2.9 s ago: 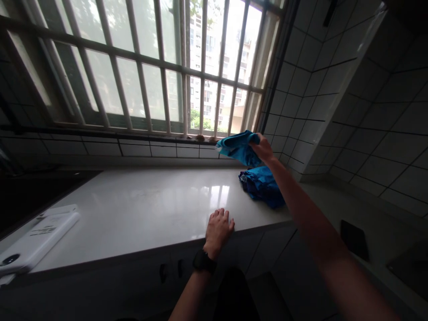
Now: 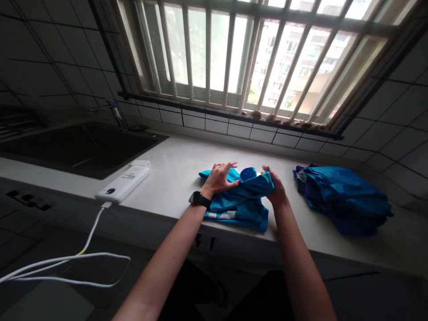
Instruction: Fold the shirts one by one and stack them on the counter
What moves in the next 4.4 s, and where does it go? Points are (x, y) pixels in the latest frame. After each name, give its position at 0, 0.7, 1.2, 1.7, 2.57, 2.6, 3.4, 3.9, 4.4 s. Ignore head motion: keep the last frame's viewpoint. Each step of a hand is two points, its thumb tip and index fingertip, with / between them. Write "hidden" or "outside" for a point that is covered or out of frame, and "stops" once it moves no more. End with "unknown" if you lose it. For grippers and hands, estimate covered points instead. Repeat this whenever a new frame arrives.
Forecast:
turquoise T-shirt with green logo: (239, 198) (242, 192) (243, 206) (245, 203) stops
left hand: (237, 181)/(238, 165) (221, 163)/(224, 166) (235, 188)/(244, 172) (235, 187)/(236, 183) (235, 181)/(234, 174) (235, 181)/(234, 174) (234, 182)/(232, 182) stops
right hand: (266, 166)/(266, 173) (266, 167)/(271, 173) (252, 175)/(251, 178) unknown

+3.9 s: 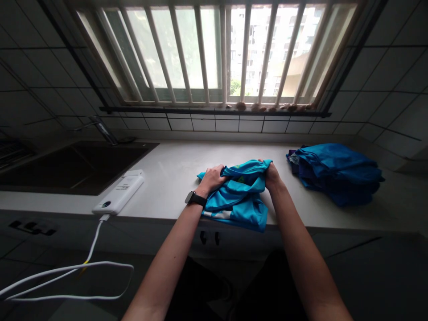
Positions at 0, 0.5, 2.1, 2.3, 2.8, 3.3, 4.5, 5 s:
turquoise T-shirt with green logo: (239, 193) (239, 193) (230, 204) (230, 187) (232, 198) (224, 199) (228, 199) (230, 200)
right hand: (256, 156)/(263, 163) (257, 156)/(263, 163) (288, 149)/(287, 148) (285, 118)/(285, 108) (248, 176)/(251, 170) unknown

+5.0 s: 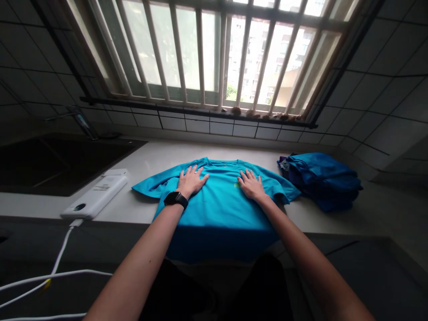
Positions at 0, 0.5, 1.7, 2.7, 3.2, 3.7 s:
left hand: (207, 175)/(202, 167) (206, 174)/(202, 167) (213, 181)/(214, 175) stops
right hand: (238, 177)/(240, 171) (257, 173)/(260, 168) (233, 178)/(234, 170) (258, 182)/(260, 176) (288, 189)/(295, 198) (285, 172)/(284, 172)

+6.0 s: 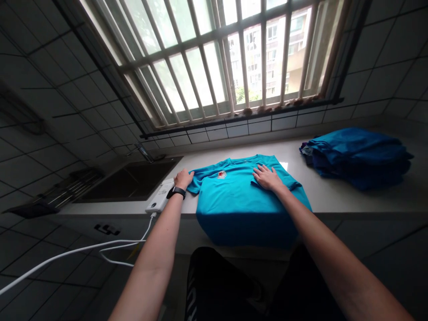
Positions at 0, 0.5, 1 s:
left hand: (192, 174)/(189, 174) (196, 160)/(192, 157) unknown

